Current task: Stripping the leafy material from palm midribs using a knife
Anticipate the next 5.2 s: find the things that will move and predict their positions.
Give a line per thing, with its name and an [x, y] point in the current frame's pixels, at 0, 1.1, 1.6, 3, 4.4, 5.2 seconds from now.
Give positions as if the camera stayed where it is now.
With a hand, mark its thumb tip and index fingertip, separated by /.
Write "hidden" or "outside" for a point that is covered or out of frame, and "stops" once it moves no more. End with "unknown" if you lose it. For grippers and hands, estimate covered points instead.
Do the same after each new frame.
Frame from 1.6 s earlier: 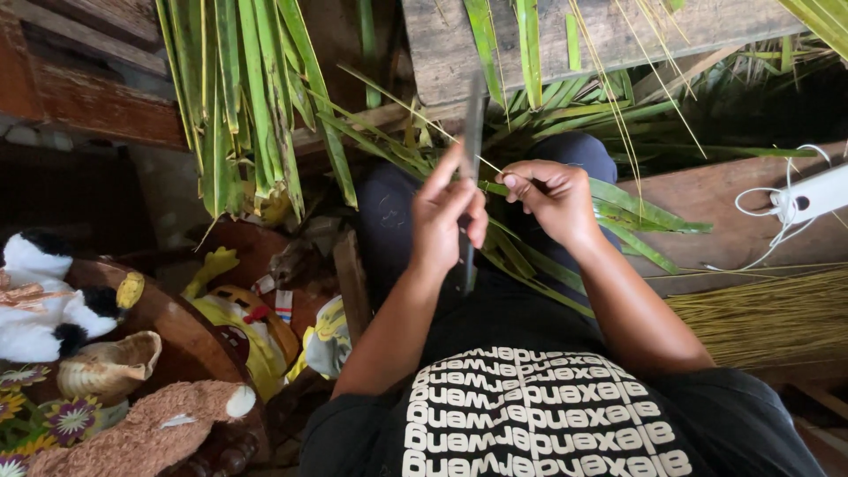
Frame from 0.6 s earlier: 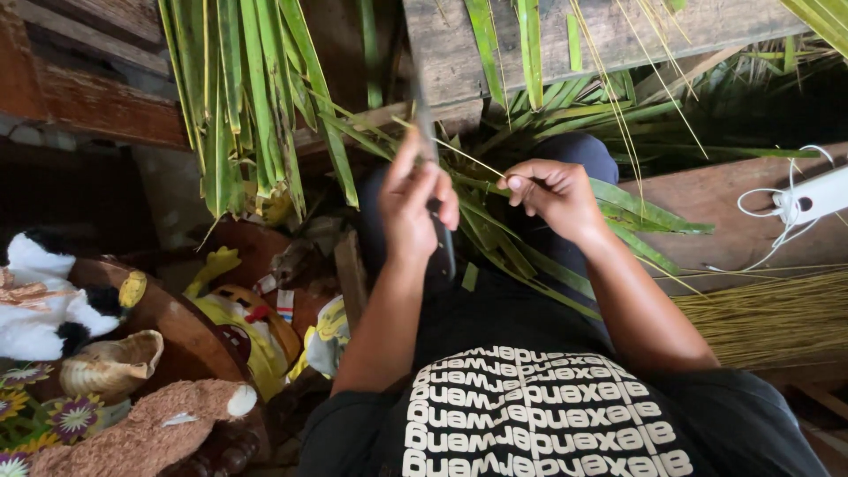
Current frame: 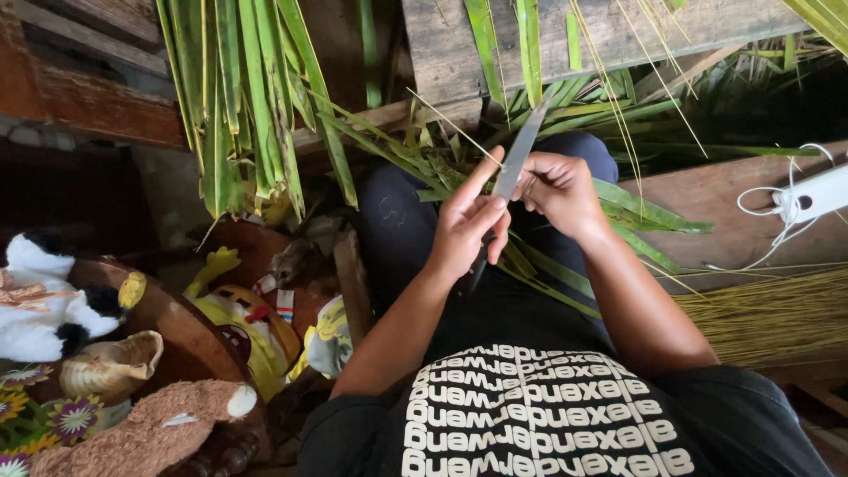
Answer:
black-handled knife: [504, 189] [401, 153] [439, 161] [488, 185] [479, 183] [466, 173]
thin yellow palm midrib: [563, 207] [567, 207] [490, 172] [457, 141] [489, 173] [481, 171]
left hand: [502, 205]/[493, 150] [399, 164]/[378, 129] [441, 170]/[434, 140] [487, 189]/[485, 144] [476, 185]/[477, 145] [462, 175]/[461, 141]

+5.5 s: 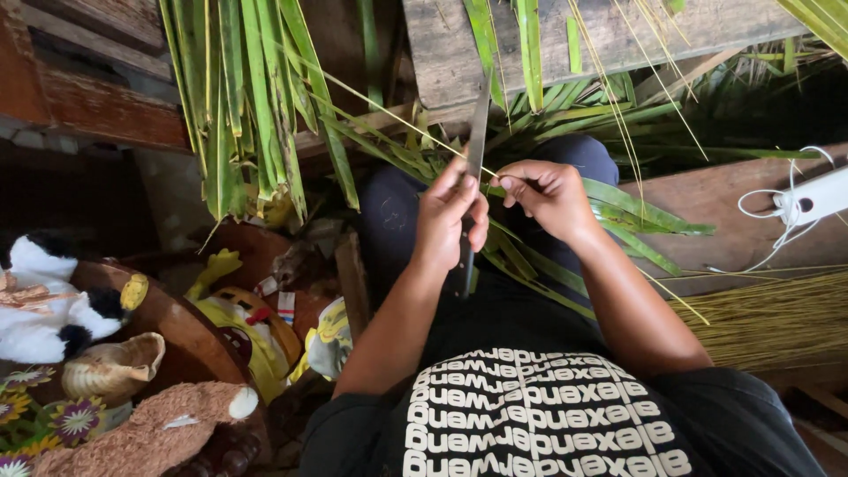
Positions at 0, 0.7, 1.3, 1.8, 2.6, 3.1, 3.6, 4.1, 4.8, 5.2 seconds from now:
black-handled knife: [473, 179] [477, 179] [495, 189] [495, 188] [478, 181] [467, 179] [494, 191] [496, 189] [491, 184] [499, 187]
thin yellow palm midrib: [485, 171] [486, 170] [458, 147] [445, 143] [453, 151] [447, 147] [433, 138] [432, 134] [426, 131] [423, 121]
left hand: [471, 181]/[470, 147] [476, 182]/[466, 140] [495, 196]/[493, 152] [491, 191]/[490, 152] [474, 181]/[467, 142] [465, 176]/[456, 137] [495, 198]/[486, 153] [496, 192]/[489, 151] [491, 183]/[487, 148] [500, 188]/[493, 147]

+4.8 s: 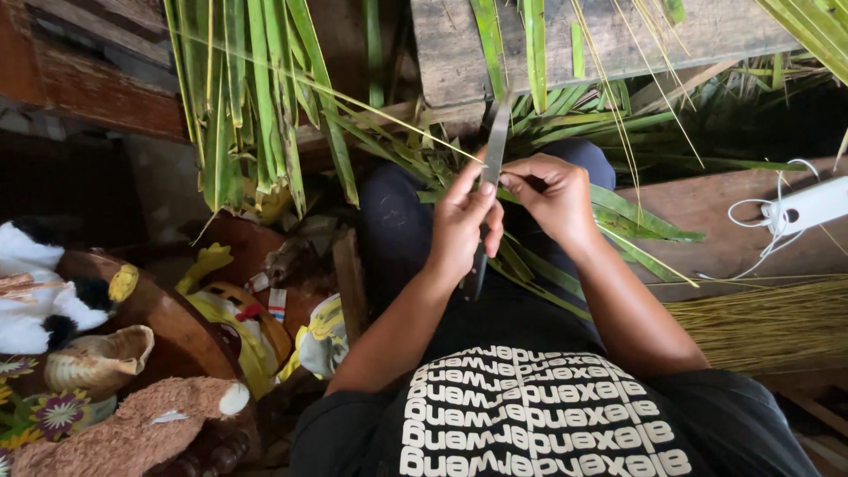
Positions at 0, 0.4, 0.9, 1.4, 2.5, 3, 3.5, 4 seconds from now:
black-handled knife: [489, 186] [497, 188] [497, 189] [460, 172] [420, 162] [453, 173] [471, 180] [425, 170]
thin yellow palm midrib: [424, 133] [421, 122] [414, 129] [403, 132] [392, 130] [376, 115] [365, 111] [354, 117]
left hand: [489, 185]/[485, 149] [498, 189]/[491, 148] [496, 192]/[490, 153] [457, 174]/[447, 146] [416, 162]/[406, 132] [449, 171]/[444, 143] [468, 177]/[461, 141] [418, 165]/[404, 137]

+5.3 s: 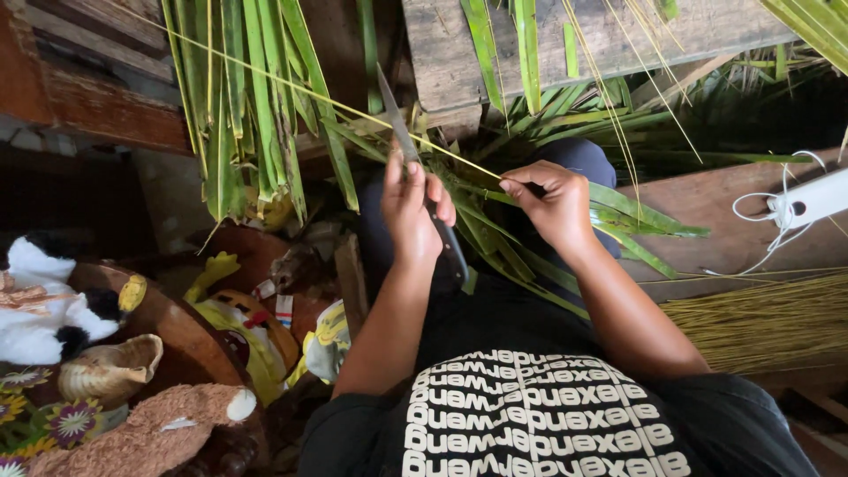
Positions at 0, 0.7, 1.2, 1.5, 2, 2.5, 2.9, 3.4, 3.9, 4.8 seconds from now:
black-handled knife: [415, 167] [492, 195] [465, 189] [444, 176] [465, 176] [414, 169] [455, 183] [470, 186] [438, 171] [432, 172]
thin yellow palm midrib: [342, 106] [338, 98] [336, 103] [338, 88] [341, 83] [337, 95] [328, 97] [329, 87] [329, 100] [331, 99]
left hand: [409, 164]/[402, 138] [493, 200]/[486, 161] [458, 180]/[459, 153] [440, 178]/[422, 145] [465, 178]/[461, 143] [410, 169]/[402, 145] [451, 183]/[444, 153] [471, 185]/[465, 148] [435, 170]/[427, 143] [432, 167]/[434, 149]

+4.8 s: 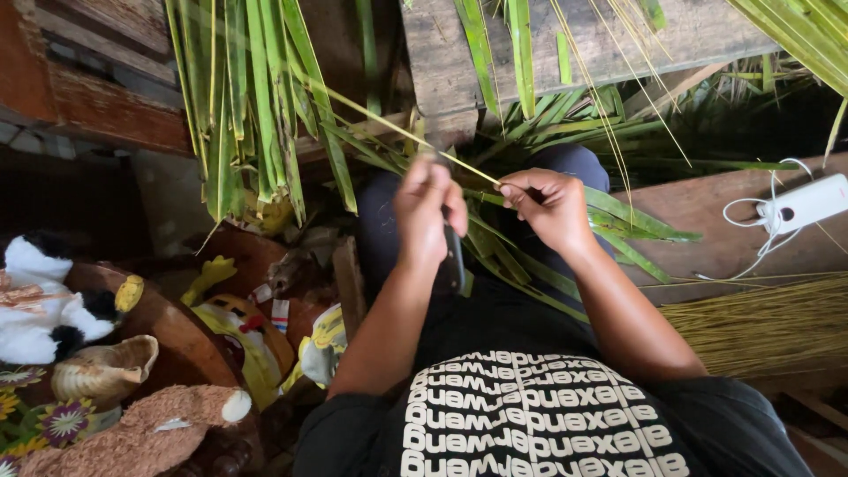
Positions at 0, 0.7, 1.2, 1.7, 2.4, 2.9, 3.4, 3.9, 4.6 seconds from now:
black-handled knife: [436, 172] [470, 185] [420, 167] [484, 194] [486, 194] [489, 194] [405, 174] [453, 198] [446, 185]
thin yellow palm midrib: [337, 97] [332, 88] [328, 114] [332, 88] [330, 98] [337, 82] [432, 32] [667, 113] [612, 216]
left hand: [435, 167]/[438, 149] [467, 184]/[463, 149] [415, 167]/[410, 142] [479, 193]/[479, 160] [484, 194]/[485, 165] [488, 197]/[485, 155] [401, 181]/[388, 151] [454, 208]/[426, 162] [444, 191]/[445, 155]
right hand: [505, 189]/[502, 189] [500, 186]/[498, 184] [505, 190]/[501, 187] [499, 187]/[495, 185] [500, 185]/[500, 181] [500, 184]/[497, 182] [525, 172]/[516, 172] [519, 171]/[523, 160] [496, 231]/[495, 237]

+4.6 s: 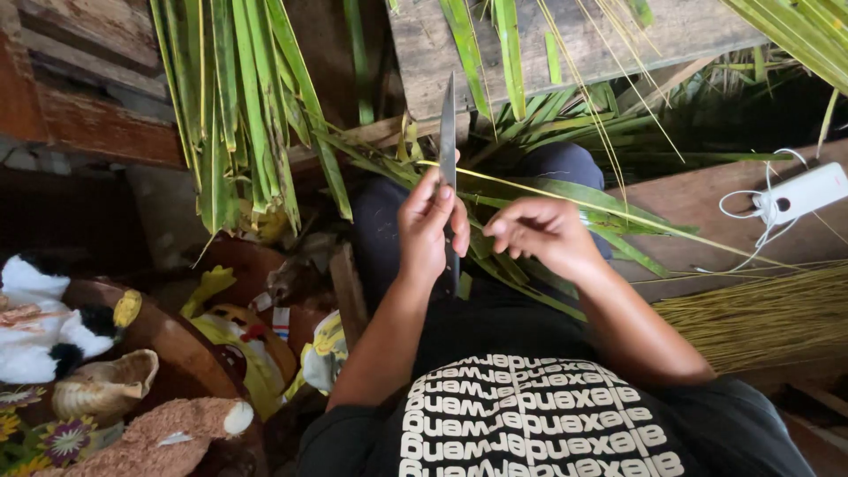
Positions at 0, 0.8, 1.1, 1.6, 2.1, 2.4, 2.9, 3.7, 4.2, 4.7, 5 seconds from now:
black-handled knife: [448, 183] [494, 201] [480, 194] [466, 181] [451, 171] [472, 183] [452, 170] [436, 166] [476, 184] stops
thin yellow palm midrib: [616, 213] [620, 272] [623, 285] [624, 290] [627, 293] [633, 298] [646, 304] [653, 310] [658, 306] [656, 305] [665, 299]
left hand: [446, 189]/[446, 153] [496, 205]/[496, 163] [478, 195]/[480, 157] [464, 183]/[460, 148] [451, 173]/[449, 142] [468, 184]/[466, 156] [452, 171]/[443, 141] [435, 167]/[420, 131] [477, 183]/[465, 137] [479, 184]/[468, 140] [472, 182]/[469, 146]
right hand: [498, 229]/[498, 235] [506, 191]/[496, 187] [510, 194]/[498, 196] [511, 195]/[498, 196] [508, 199]/[497, 202] [507, 195]/[498, 195] [501, 197]/[496, 202] [509, 198]/[501, 196] [513, 193]/[504, 186] [511, 197]/[502, 191] [510, 195]/[502, 193]

